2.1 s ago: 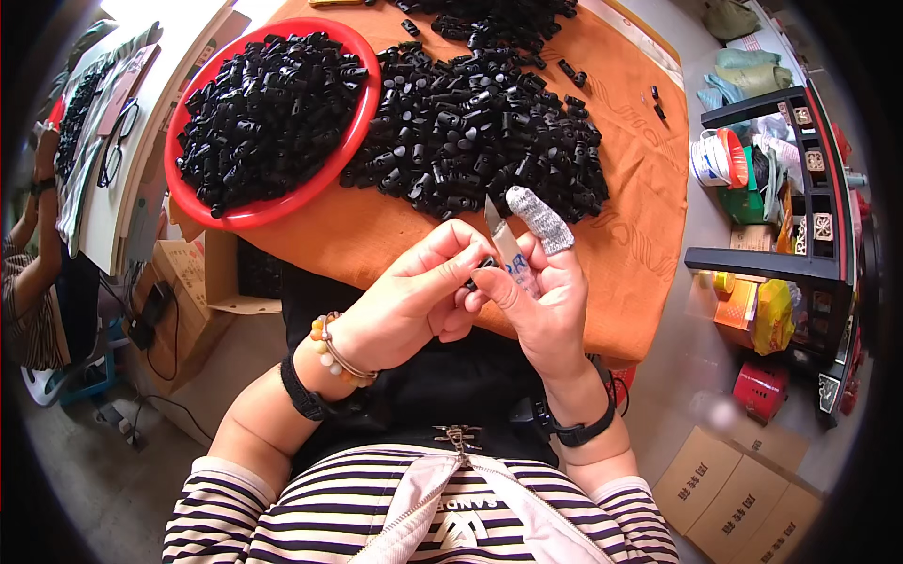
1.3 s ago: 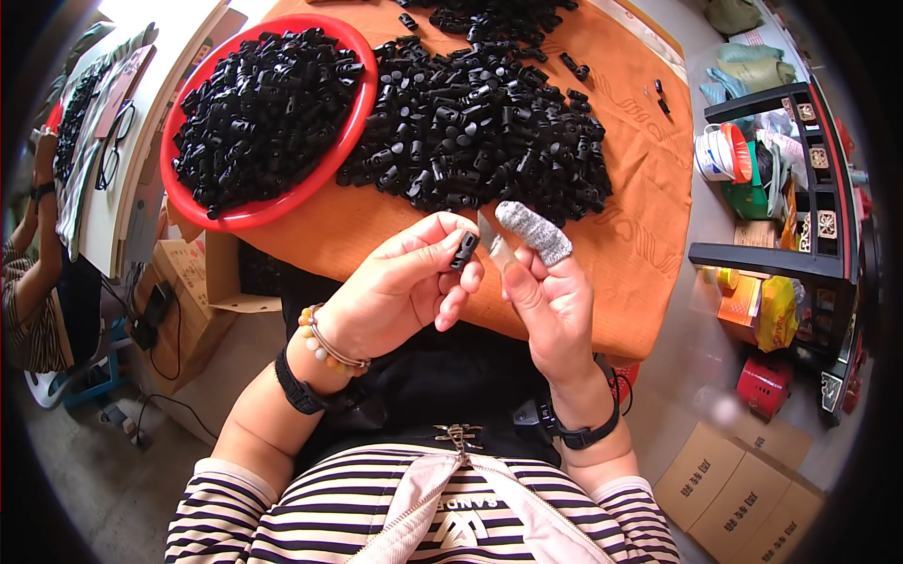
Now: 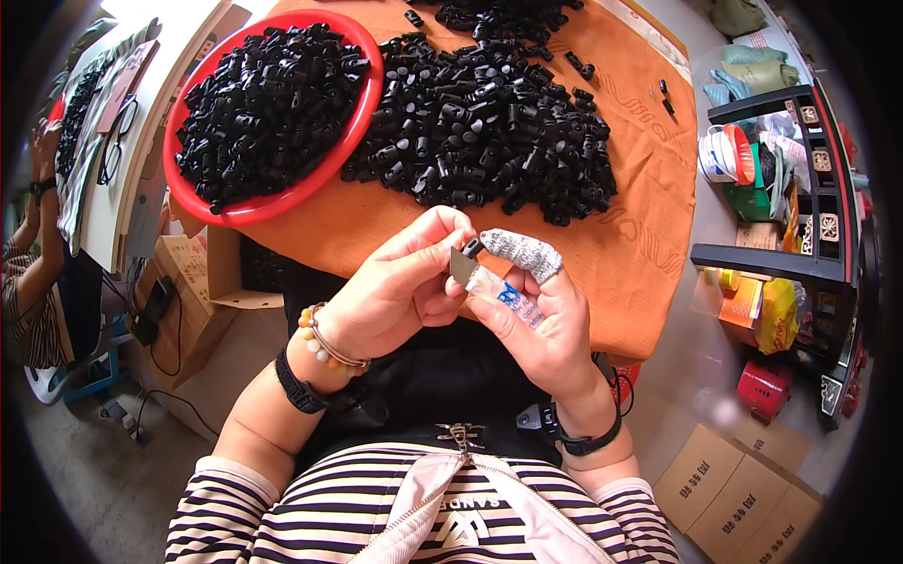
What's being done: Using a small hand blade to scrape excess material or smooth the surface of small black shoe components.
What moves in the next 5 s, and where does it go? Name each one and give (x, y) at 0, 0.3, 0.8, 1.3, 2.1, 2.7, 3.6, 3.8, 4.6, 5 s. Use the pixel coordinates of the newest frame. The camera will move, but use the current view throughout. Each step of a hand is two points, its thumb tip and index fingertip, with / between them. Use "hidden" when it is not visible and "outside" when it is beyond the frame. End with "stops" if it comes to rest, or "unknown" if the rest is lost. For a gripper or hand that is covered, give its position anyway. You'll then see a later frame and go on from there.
small hand blade with taped handle: (488, 283) (492, 278) (494, 277) (499, 271) (502, 268) (507, 230) (572, 207) (558, 211) (540, 249) (544, 243)
small black plastic shoe component: (470, 250) (474, 246) (473, 241) (467, 250) (462, 254) (469, 271) hidden hidden hidden hidden
left hand: (451, 230)/(467, 239) (455, 226)/(468, 235) (455, 221)/(468, 231) (457, 225)/(470, 235) (458, 230)/(468, 231) (463, 243)/(476, 249) (306, 156)/(338, 115) (435, 227)/(454, 203) (480, 268)/(501, 251) (483, 273)/(497, 238)
right hand: (485, 299)/(497, 244) (492, 290)/(499, 241) (495, 290)/(504, 234) (493, 291)/(502, 236) (496, 285)/(502, 234) (489, 254)/(513, 186) (557, 217)/(598, 179) (547, 221)/(583, 188) (512, 272)/(579, 187) (514, 268)/(538, 211)

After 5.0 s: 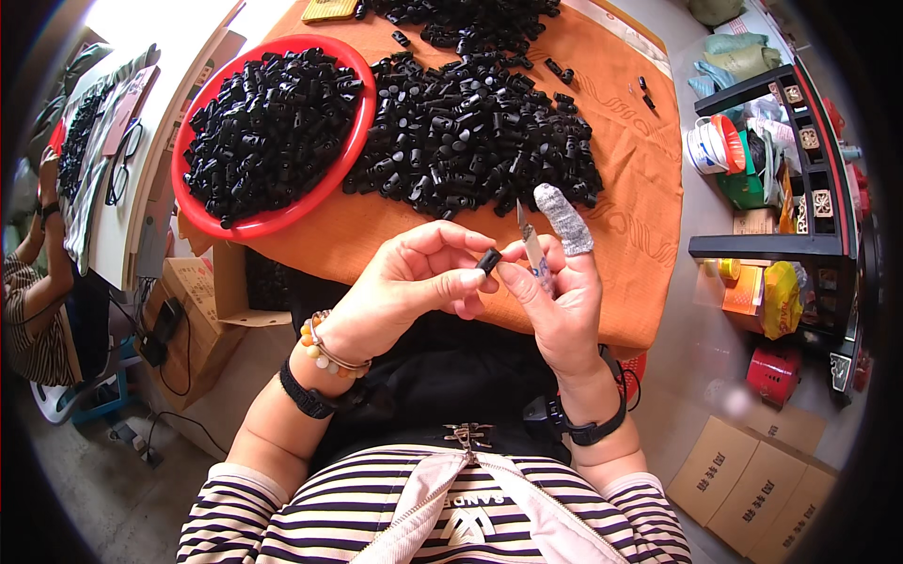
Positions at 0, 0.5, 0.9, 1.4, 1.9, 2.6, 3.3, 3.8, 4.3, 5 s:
small hand blade with taped handle: (533, 245) (499, 260) (491, 275) (488, 279) (489, 277) (490, 280) (492, 284) (491, 285) (500, 270) (528, 227)
small black plastic shoe component: (488, 262) (460, 237) (465, 245) (463, 244) (465, 244) (468, 247) stops
left hand: (476, 276)/(488, 244) (443, 233)/(475, 215) (444, 234)/(468, 231) (445, 236)/(468, 231) (445, 236)/(472, 230) (451, 242)/(474, 231) (455, 246)/(479, 231) (450, 245)/(475, 233) (450, 242)/(478, 235) (457, 248)/(480, 234)
right hand: (506, 271)/(525, 216) (496, 284)/(503, 225) (491, 290)/(489, 243) (486, 294)/(486, 245) (488, 293)/(485, 243) (489, 293)/(488, 247) (492, 303)/(493, 248) (489, 300)/(489, 248) (496, 292)/(494, 247) (533, 252)/(530, 207)

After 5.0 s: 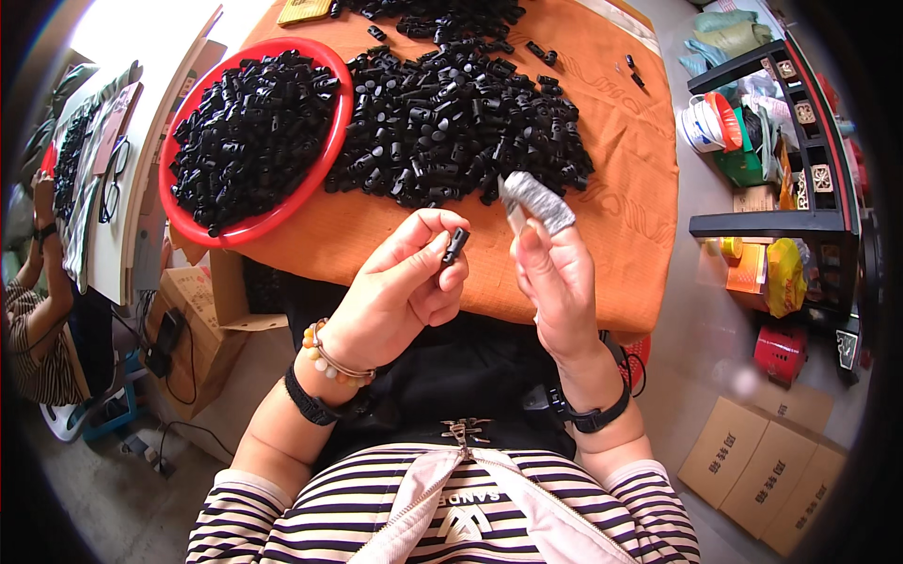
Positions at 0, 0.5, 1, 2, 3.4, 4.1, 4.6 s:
small hand blade with taped handle: (514, 214) (476, 270) (474, 270) (502, 214) (477, 277) stops
right hand: (519, 239)/(515, 193) (471, 286)/(470, 232) (476, 285)/(470, 235) (489, 239)/(498, 186) (474, 293)/(473, 236) (479, 289)/(483, 233) (478, 286)/(482, 234)

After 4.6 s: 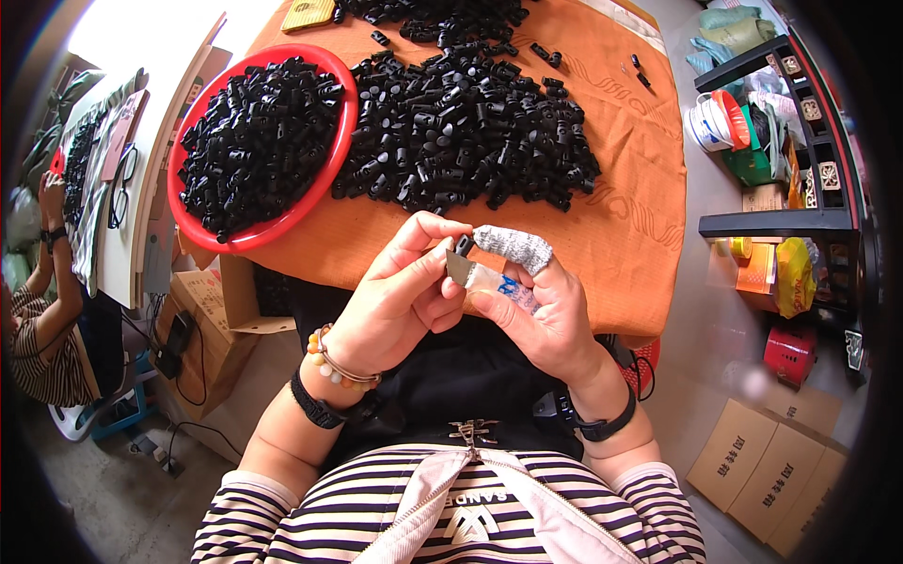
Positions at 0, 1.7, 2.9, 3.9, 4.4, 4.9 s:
small hand blade with taped handle: (485, 279) (590, 211) (524, 250) (481, 272) stops
small black plastic shoe component: (463, 248) (233, 139) hidden hidden hidden hidden
small black plastic shoe component: hidden hidden (496, 242) (465, 240) stops
left hand: (439, 246)/(463, 232) (218, 160)/(230, 122) (476, 237)/(500, 238) (447, 224)/(463, 226) (447, 233)/(459, 235) (446, 232)/(457, 237)
right hand: (483, 292)/(487, 240) (563, 221)/(592, 182) (505, 270)/(550, 200) (474, 297)/(489, 229) (472, 291)/(489, 235) (474, 296)/(489, 237)

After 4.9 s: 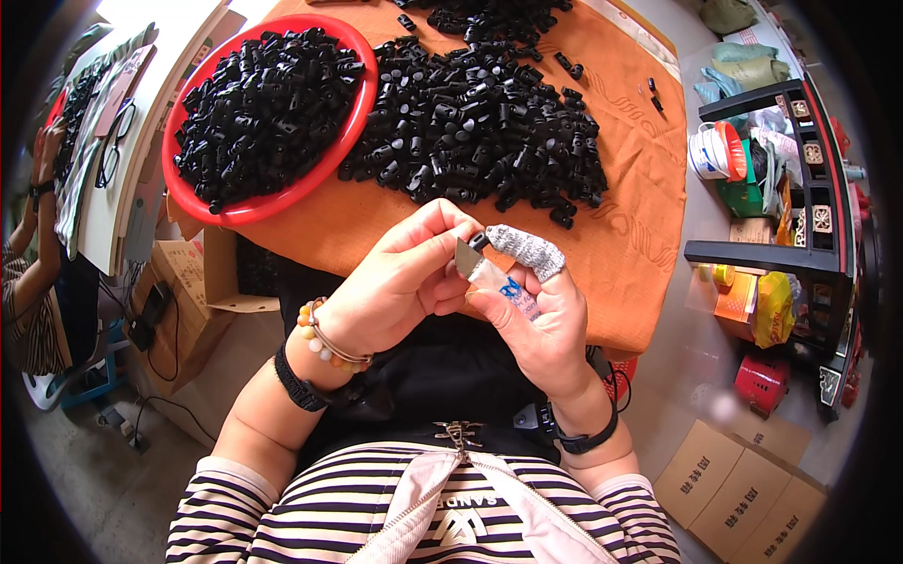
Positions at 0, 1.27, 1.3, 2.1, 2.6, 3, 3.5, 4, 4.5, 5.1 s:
small hand blade with taped handle: (488, 275) (489, 287) (491, 283) (493, 282) (520, 236) (532, 224) (517, 237) (512, 231) (525, 230) (577, 221)
small black plastic shoe component: (477, 243) (474, 249) (475, 247) (471, 249) (480, 260) (478, 257) (490, 262) (473, 253) (452, 231) hidden
left hand: (458, 228)/(468, 235) (460, 233)/(466, 241) (460, 233)/(466, 241) (459, 229)/(469, 236) (470, 236)/(478, 246) (470, 233)/(480, 243) (479, 239)/(491, 254) (457, 224)/(492, 239) (435, 205)/(463, 217) (283, 135)/(322, 96)
right hand: (479, 296)/(499, 238) (480, 304)/(497, 246) (480, 303)/(497, 246) (485, 300)/(495, 246) (518, 266)/(532, 206) (525, 250)/(532, 201) (498, 263)/(510, 206) (522, 249)/(512, 210) (506, 253)/(526, 199) (557, 229)/(587, 194)

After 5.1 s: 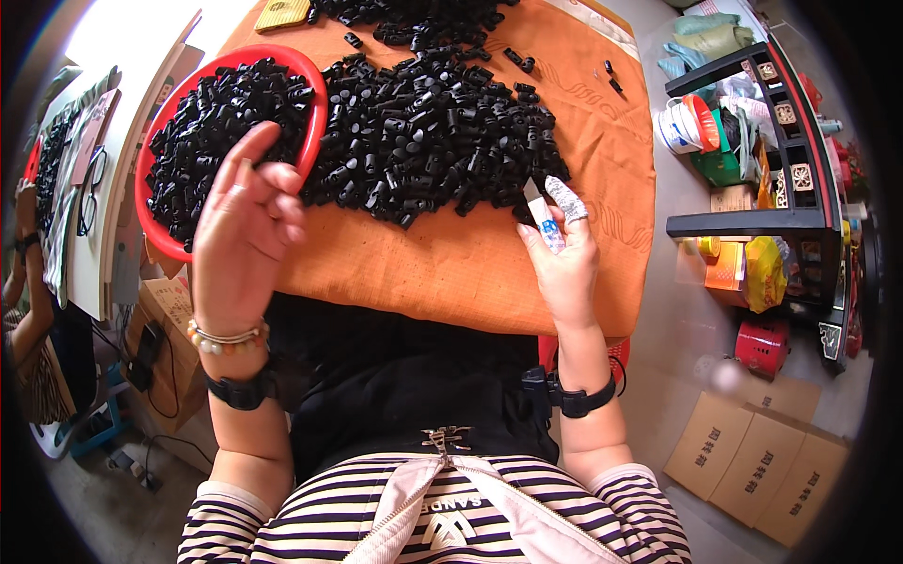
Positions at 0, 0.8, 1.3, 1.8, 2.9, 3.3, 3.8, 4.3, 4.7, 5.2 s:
small hand blade with taped handle: (543, 216) (487, 245) (469, 251) (449, 288) (454, 284) (448, 287) (449, 287) (474, 246) (496, 218) (477, 230)
small black plastic shoe component: hidden (439, 255) (421, 255) (426, 249) (426, 253) (427, 250) (425, 252) (432, 263) (439, 270) (441, 278)
left hand: (239, 173)/(274, 129) (425, 244)/(448, 249) (401, 234)/(437, 238) (405, 233)/(432, 230) (409, 237)/(429, 233) (407, 236)/(428, 232) (404, 235)/(424, 238) (416, 241)/(435, 244) (425, 250)/(445, 253) (429, 257)/(452, 266)
right hand: (524, 226)/(550, 187) (465, 271)/(484, 204) (471, 279)/(472, 219) (443, 305)/(454, 240) (448, 300)/(456, 245) (443, 302)/(455, 247) (445, 302)/(449, 253) (470, 270)/(484, 208) (483, 240)/(509, 186) (472, 250)/(482, 196)

